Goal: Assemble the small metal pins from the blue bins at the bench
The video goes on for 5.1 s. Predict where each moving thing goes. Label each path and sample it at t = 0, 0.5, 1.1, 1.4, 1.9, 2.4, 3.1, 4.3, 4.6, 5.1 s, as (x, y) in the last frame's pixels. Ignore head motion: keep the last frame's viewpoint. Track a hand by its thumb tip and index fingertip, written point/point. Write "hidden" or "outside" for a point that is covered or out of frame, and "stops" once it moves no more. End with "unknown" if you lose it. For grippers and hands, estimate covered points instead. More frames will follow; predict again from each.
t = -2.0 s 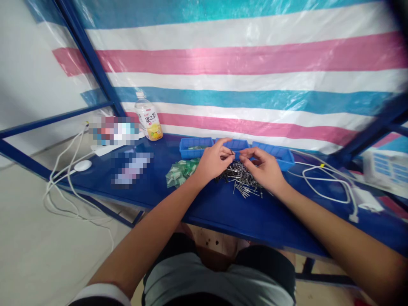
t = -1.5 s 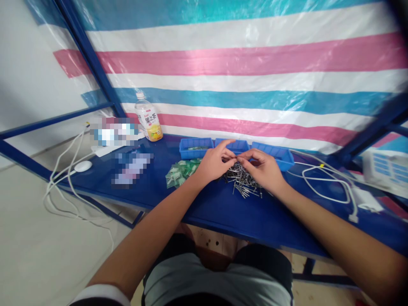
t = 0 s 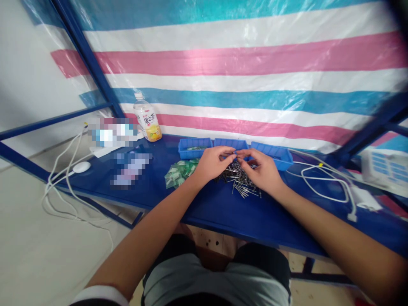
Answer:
left hand: (235, 157)/(238, 152) (232, 162)/(234, 152) (234, 158)/(237, 146) (236, 156)/(238, 150) (238, 157)/(239, 156) (236, 159)/(237, 153) (234, 172)/(234, 165) (232, 160)/(239, 155) (231, 161)/(239, 156) (234, 158)/(237, 153)
right hand: (241, 160)/(236, 155) (237, 162)/(234, 158) (237, 161)/(235, 162) (239, 158)/(236, 161) (237, 159)/(234, 161) (238, 159)/(235, 160) (241, 151)/(240, 161) (236, 161)/(238, 156) (235, 162)/(237, 157) (239, 161)/(236, 158)

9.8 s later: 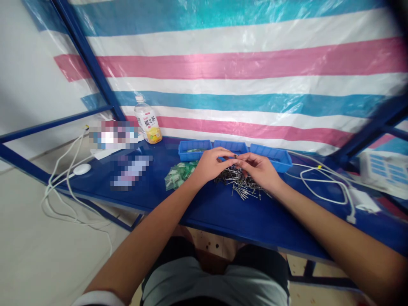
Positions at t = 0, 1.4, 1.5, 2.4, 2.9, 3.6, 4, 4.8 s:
left hand: (235, 160)/(238, 158) (232, 166)/(237, 167) (230, 160)/(236, 160) (233, 161)/(240, 156) (231, 158)/(235, 156) (233, 161)/(236, 152) (234, 158)/(236, 149) (231, 162)/(235, 160)

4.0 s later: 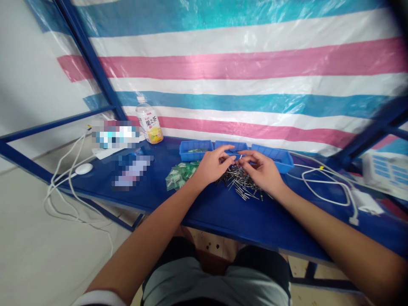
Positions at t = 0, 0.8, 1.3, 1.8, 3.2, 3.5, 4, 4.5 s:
small metal pin: (240, 158) (237, 161) (235, 160) (238, 160) (234, 161) (235, 161) (262, 145) (260, 148)
left hand: (235, 159)/(237, 149) (232, 162)/(236, 161) (235, 163)/(236, 159) (237, 160)/(235, 155) (232, 161)/(235, 158) (235, 159)/(236, 151) (239, 177)/(239, 169) (234, 175)/(236, 171)
right hand: (240, 162)/(238, 155) (238, 163)/(239, 158) (238, 163)/(238, 155) (238, 164)/(236, 158) (238, 164)/(237, 163) (236, 165)/(235, 166) (259, 143)/(256, 151) (258, 144)/(254, 155)

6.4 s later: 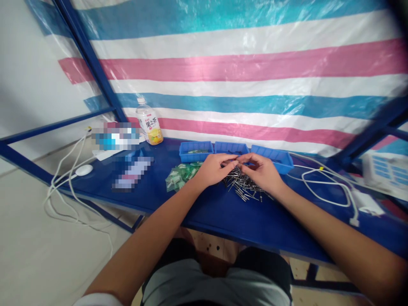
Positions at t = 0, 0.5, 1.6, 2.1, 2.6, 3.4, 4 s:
small metal pin: (238, 162) (239, 160) (237, 162) (232, 160) (234, 162) (237, 158) (260, 146)
left hand: (236, 163)/(241, 158) (231, 162)/(235, 161) (234, 163)/(240, 157) (231, 162)/(235, 156) (232, 163)/(229, 162) (238, 164)/(237, 156) (238, 177)/(237, 170)
right hand: (238, 165)/(238, 161) (239, 162)/(238, 157) (240, 163)/(238, 161) (237, 167)/(232, 161) (237, 165)/(236, 160) (237, 164)/(236, 166) (254, 148)/(255, 152)

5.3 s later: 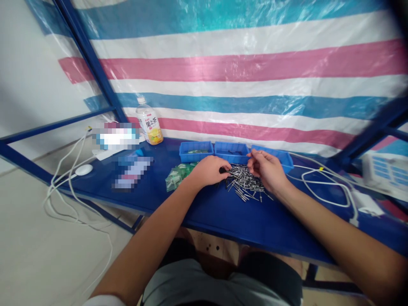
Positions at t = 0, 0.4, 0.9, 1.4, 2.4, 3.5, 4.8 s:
small metal pin: (251, 150) (250, 151) (241, 156) (236, 164) (239, 160) (236, 161) (236, 162)
left hand: (229, 174)/(232, 172) (228, 172)/(232, 172) (229, 161)/(233, 159) (233, 160)/(234, 157) (233, 162)/(236, 154) (232, 159)/(236, 160) (229, 160)/(237, 156)
right hand: (251, 149)/(249, 156) (250, 150)/(248, 156) (243, 157)/(241, 160) (237, 167)/(238, 162) (239, 162)/(240, 151) (238, 165)/(236, 157) (237, 164)/(238, 158)

